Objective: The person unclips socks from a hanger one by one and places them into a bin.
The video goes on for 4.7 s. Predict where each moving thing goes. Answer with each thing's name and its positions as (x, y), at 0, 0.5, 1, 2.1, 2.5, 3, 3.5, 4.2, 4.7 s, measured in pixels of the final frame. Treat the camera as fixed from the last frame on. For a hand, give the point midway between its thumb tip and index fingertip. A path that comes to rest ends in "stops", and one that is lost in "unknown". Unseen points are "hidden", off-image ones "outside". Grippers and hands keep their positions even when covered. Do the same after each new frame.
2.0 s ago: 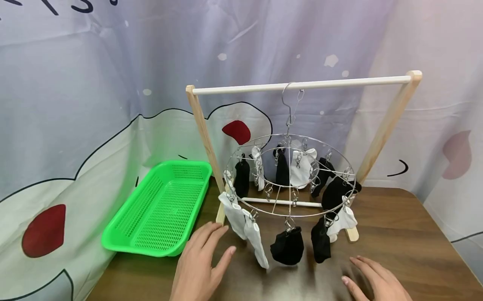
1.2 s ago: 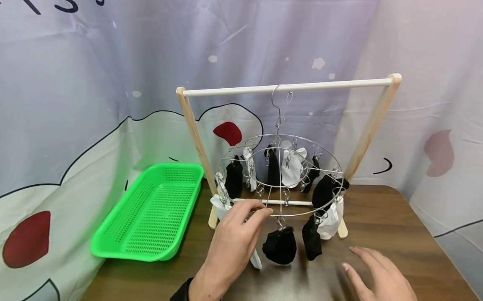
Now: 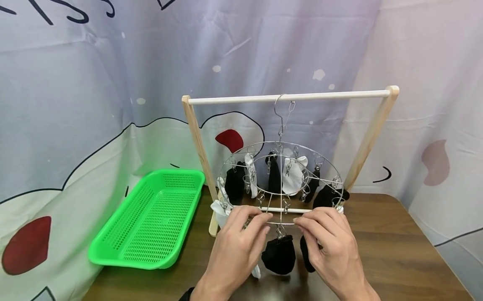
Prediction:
black sock: (279, 255) (279, 255) (280, 256) (281, 272) (284, 273) (278, 277) (199, 239) (151, 238) (155, 239)
left hand: (269, 224) (270, 250) (277, 247) (278, 252) (279, 254) (279, 264) (186, 218) (128, 221) (129, 218)
right hand: (300, 226) (298, 225) (298, 226) (282, 242) (282, 244) (286, 243) stops

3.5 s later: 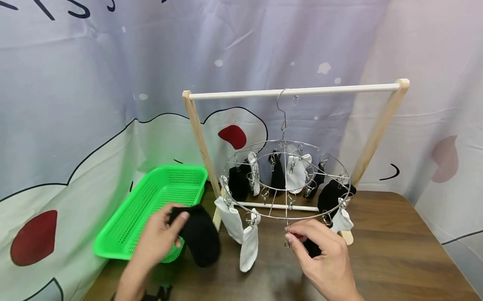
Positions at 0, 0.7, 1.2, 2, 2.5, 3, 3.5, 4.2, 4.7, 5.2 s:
black sock: (200, 234) (155, 233) stops
black sock: (312, 247) (312, 247) (312, 247) (312, 247) (312, 247) (312, 247) (312, 247) (281, 257) (278, 265) (278, 266)
left hand: (188, 213) (132, 216) (133, 213) (272, 219) (258, 222) (249, 219) (250, 222) (281, 247) (280, 257) (280, 257)
right hand: (290, 237) (290, 238) (290, 238) (281, 241) (308, 234) (314, 225) (307, 228) (296, 229) (294, 228) (299, 228)

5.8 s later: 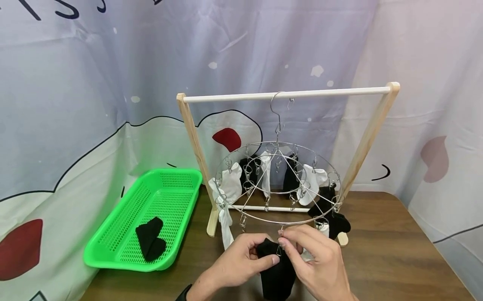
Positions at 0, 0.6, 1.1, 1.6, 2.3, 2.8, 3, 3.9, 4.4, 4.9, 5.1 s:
black sock: (277, 272) (279, 274) (248, 270) (159, 226) (156, 244) stops
left hand: (280, 260) (283, 264) (248, 259) (144, 213) (131, 219) (245, 233) (260, 228) (244, 224) (235, 220) (254, 276) (254, 277)
right hand: (282, 240) (284, 245) (283, 243) (281, 243) (278, 244) (276, 246) (275, 246) (312, 229) (312, 228) (301, 232) (300, 232)

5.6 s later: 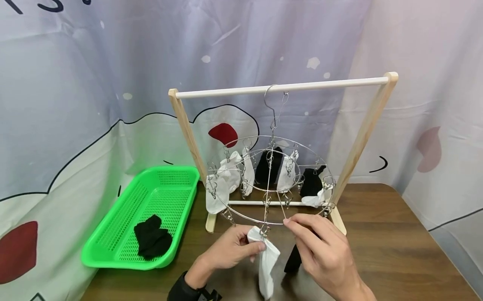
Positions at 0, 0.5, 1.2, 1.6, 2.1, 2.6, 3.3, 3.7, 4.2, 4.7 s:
white sock: (265, 261) (267, 264) (274, 270) (275, 273) (273, 275) (216, 257) (150, 221) (148, 228) (150, 235) (150, 235)
left hand: (266, 250) (265, 253) (274, 255) (276, 259) (271, 269) (208, 235) (133, 213) (129, 217) (124, 212) (216, 222)
right hand: (294, 228) (295, 228) (272, 236) (272, 240) (273, 242) (273, 242) (273, 239) (273, 237) (273, 237) (268, 237)

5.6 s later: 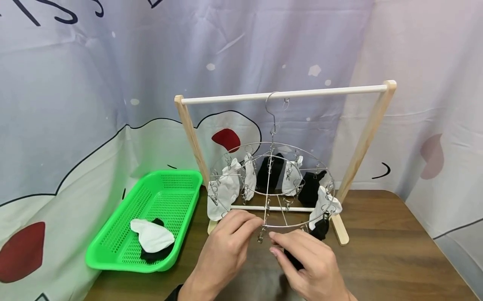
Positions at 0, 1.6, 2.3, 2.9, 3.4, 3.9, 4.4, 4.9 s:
black sock: (293, 259) (293, 259) (274, 261) (273, 270) (276, 275) (280, 275) stops
left hand: (259, 226) (249, 256) (276, 253) (274, 262) (276, 263) (278, 264) stops
right hand: (275, 246) (306, 229) (300, 230) (299, 232) (279, 244) (275, 248) (278, 248) (279, 247)

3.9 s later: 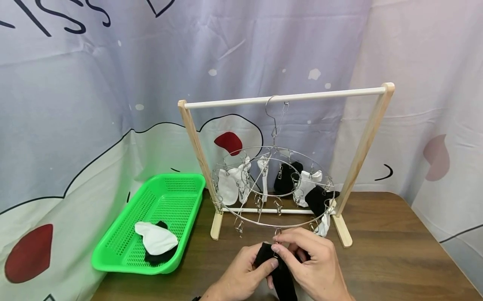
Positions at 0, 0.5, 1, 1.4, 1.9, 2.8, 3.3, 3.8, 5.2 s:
black sock: (280, 274) (281, 276) (281, 275) (271, 281) (181, 233) (156, 234) (149, 236) stops
left hand: (280, 264) (281, 265) (282, 266) (273, 281) (173, 222) (135, 221) (196, 222) (274, 233) (245, 226)
right hand: (276, 248) (279, 248) (280, 247) (284, 248) (284, 248) (282, 248) (280, 249) (279, 251) (303, 233)

